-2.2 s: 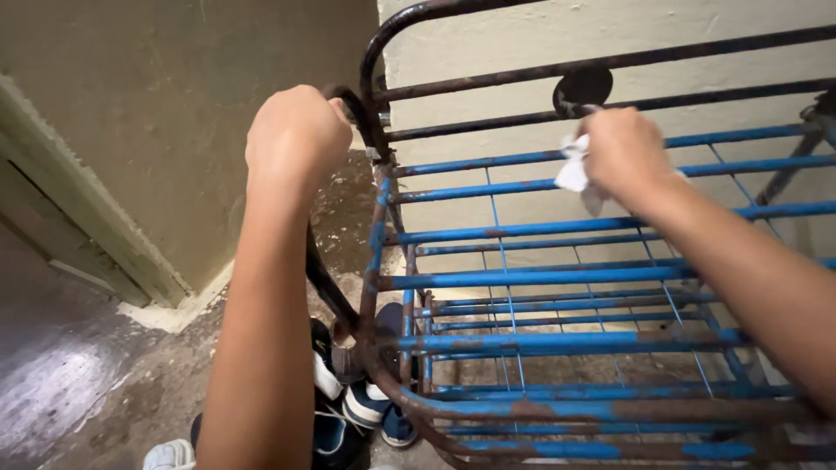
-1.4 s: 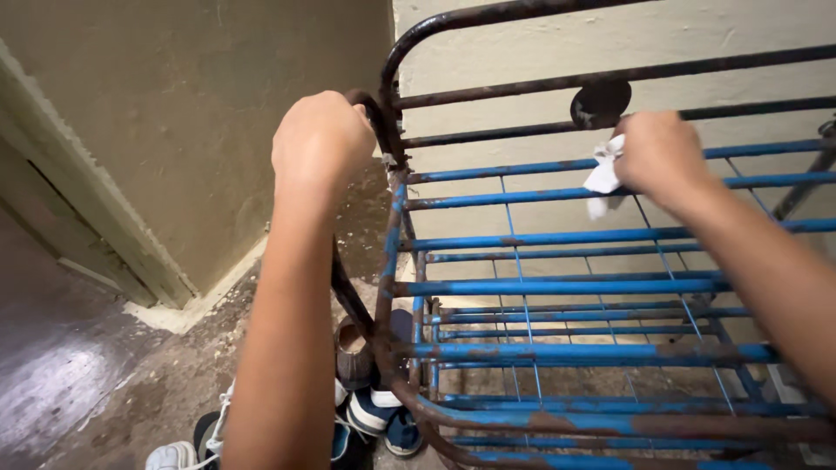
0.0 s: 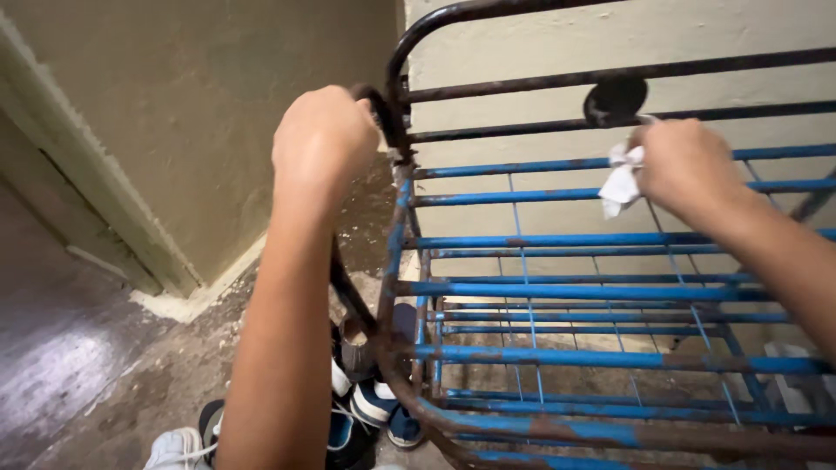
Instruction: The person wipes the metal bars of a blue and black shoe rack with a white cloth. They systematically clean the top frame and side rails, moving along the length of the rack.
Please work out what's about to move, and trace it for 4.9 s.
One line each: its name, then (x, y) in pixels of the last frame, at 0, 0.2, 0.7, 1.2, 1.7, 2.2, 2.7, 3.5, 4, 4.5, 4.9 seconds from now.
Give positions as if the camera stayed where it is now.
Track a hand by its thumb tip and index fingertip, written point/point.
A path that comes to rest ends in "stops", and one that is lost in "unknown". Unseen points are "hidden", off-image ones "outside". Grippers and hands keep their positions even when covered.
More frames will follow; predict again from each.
white cloth: (623, 178) (547, 191) (611, 175) (456, 189) (607, 173) (412, 181) (499, 178) (637, 168) (425, 188) (502, 178) (640, 169)
right hand: (630, 181)/(630, 163) (564, 176)/(562, 171) (622, 177)/(623, 168) (471, 215)/(450, 193) (623, 168)/(619, 146) (422, 187)/(403, 171) (513, 193)/(494, 178) (653, 178)/(662, 148) (430, 187)/(415, 173) (518, 186)/(500, 176) (661, 186)/(645, 165)

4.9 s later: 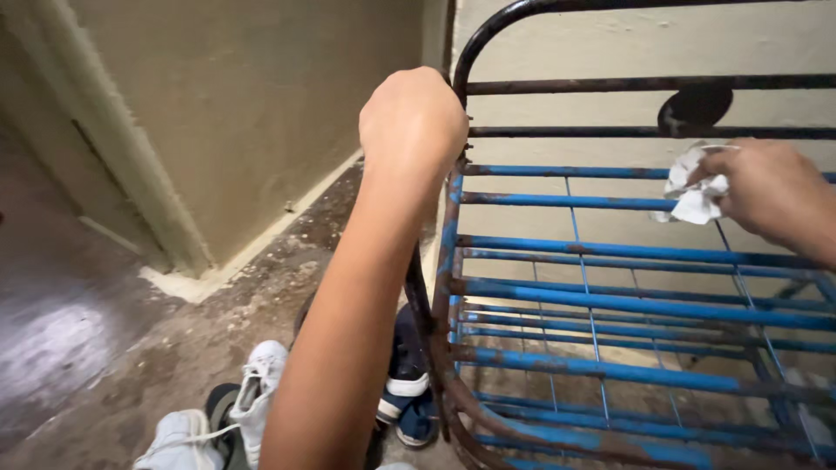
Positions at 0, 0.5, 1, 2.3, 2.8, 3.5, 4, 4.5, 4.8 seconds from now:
white cloth: (696, 184) (632, 186) (462, 177) (671, 182) (721, 164) (704, 178) (697, 184) (802, 176) (670, 181)
left hand: (433, 110)/(434, 115) (427, 108)/(428, 115) (429, 113)/(427, 121) (434, 90)/(423, 105) (388, 96)/(355, 110) (583, 176)/(538, 171) (576, 177)/(546, 169) (602, 213)/(536, 179) (603, 224)/(539, 178)
right hand: (717, 203)/(702, 181) (640, 198)/(638, 180) (460, 185)/(445, 166) (695, 200)/(673, 176) (706, 170)/(726, 146) (715, 197)/(700, 169) (708, 194)/(694, 166) (817, 182)/(809, 159) (689, 198)/(670, 164)

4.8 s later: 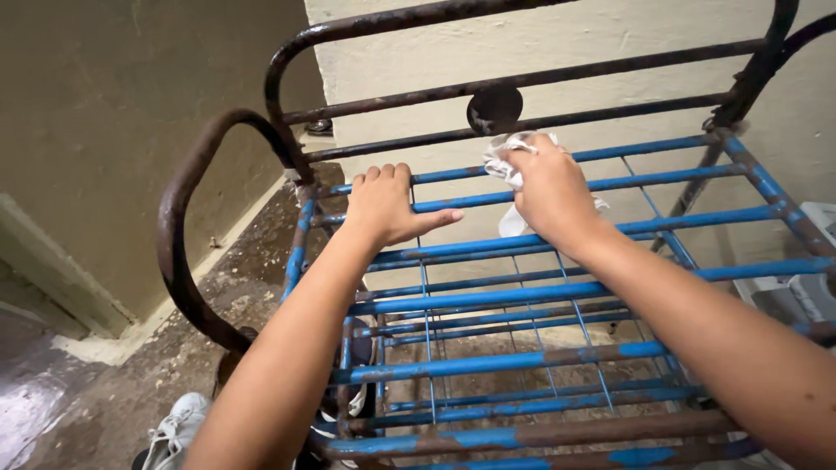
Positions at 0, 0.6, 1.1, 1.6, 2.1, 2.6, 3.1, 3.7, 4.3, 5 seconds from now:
white cloth: (508, 170) (568, 159) (605, 151) (516, 167) (563, 161) (519, 184) (568, 178) (609, 172) (622, 168) (633, 167)
right hand: (527, 183)/(504, 154) (580, 165)/(569, 140) (611, 156)/(602, 137) (523, 175)/(511, 155) (570, 163)/(564, 144) (536, 201)/(515, 181) (583, 197)/(579, 176) (616, 198)/(614, 170) (636, 183)/(624, 158) (643, 185)/(638, 160)

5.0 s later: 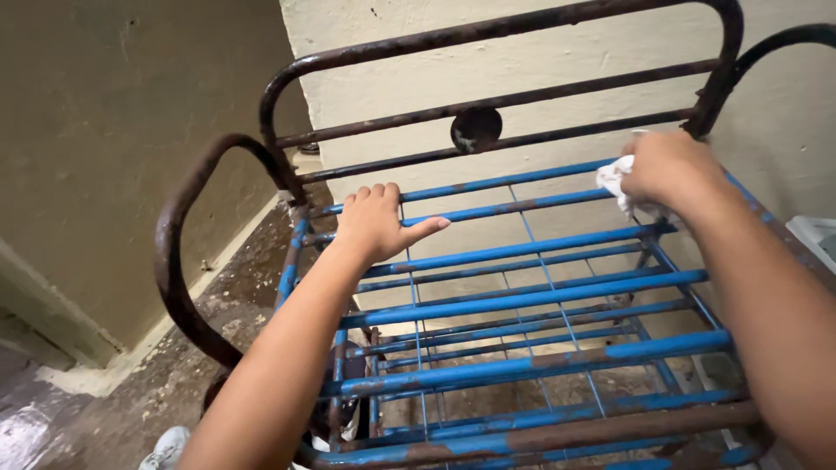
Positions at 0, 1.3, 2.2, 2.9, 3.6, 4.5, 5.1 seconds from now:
white cloth: (617, 180) (596, 190) (613, 192) (610, 190) (605, 197) (508, 181) (566, 177)
right hand: (627, 197)/(622, 173) (602, 202)/(599, 174) (621, 198)/(625, 177) (615, 201)/(615, 175) (610, 208)/(610, 183) (519, 194)/(506, 177) (575, 193)/(568, 170)

